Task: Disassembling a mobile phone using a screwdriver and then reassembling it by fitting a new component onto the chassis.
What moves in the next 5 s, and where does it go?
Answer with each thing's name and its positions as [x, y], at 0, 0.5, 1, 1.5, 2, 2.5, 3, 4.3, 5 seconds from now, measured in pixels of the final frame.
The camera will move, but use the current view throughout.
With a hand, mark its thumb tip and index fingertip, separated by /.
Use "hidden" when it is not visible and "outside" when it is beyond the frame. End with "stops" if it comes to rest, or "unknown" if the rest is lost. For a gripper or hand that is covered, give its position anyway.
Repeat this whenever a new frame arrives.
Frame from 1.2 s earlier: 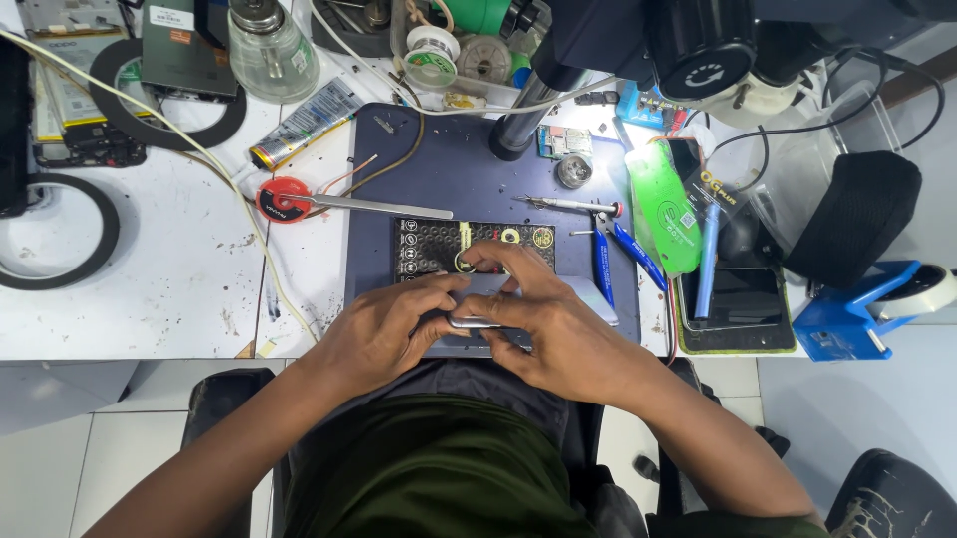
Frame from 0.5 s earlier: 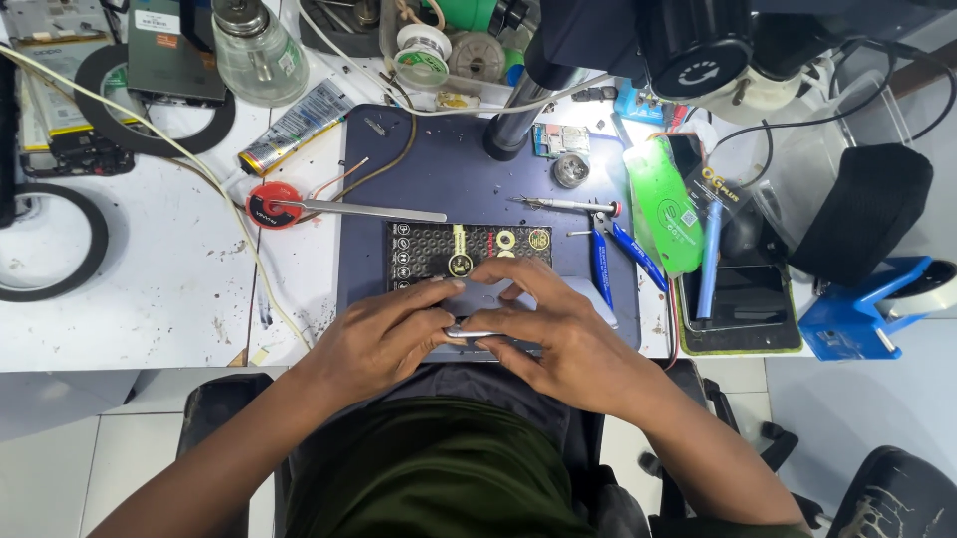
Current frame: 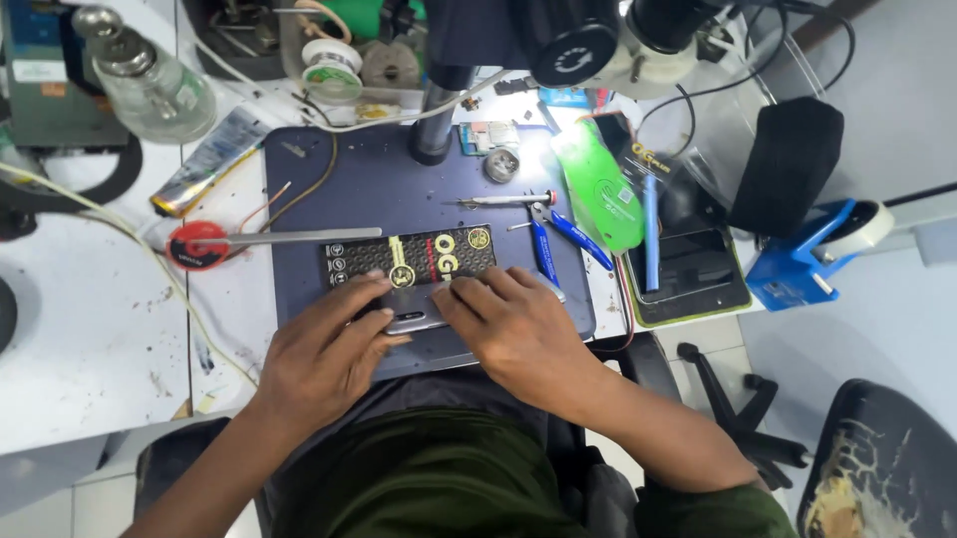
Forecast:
smartphone with black screen and silver-blue back: [467, 300] [433, 259] [430, 295] [425, 303] [426, 305] [427, 307] [362, 249] [371, 248] [447, 364]
left hand: [400, 331]/[396, 315] [428, 244]/[416, 209] [444, 263]/[436, 260] [437, 266]/[431, 275] [439, 269]/[432, 280] [432, 272]/[431, 276] [339, 207]/[349, 228] [370, 220]/[349, 213] [443, 367]/[455, 318]
right hand: [459, 312]/[436, 297] [444, 270]/[445, 244] [464, 259]/[454, 208] [463, 256]/[449, 216] [460, 261]/[447, 223] [457, 270]/[451, 232] [435, 300]/[410, 263] [425, 309]/[410, 288] [856, 276]/[837, 283]

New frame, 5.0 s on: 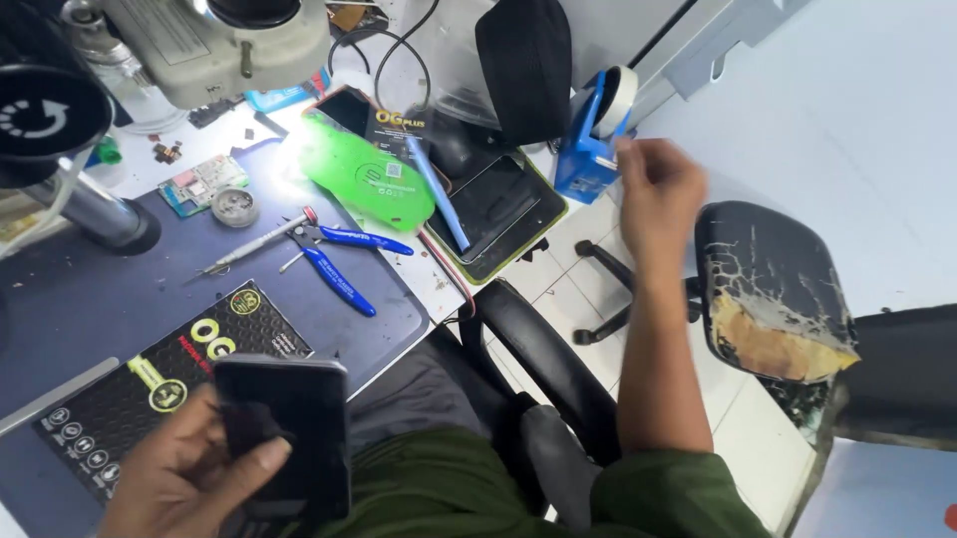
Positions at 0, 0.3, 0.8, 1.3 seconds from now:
smartphone with black screen and silver-blue back: [287, 444] [255, 421] [245, 422] [234, 425]
left hand: [280, 452]/[275, 391] [253, 424]/[245, 372] [241, 421]/[240, 375] [209, 403]/[224, 362]
right hand: [606, 156]/[599, 167] [612, 144]/[605, 160] [611, 156]/[613, 164] [579, 187]/[581, 201]

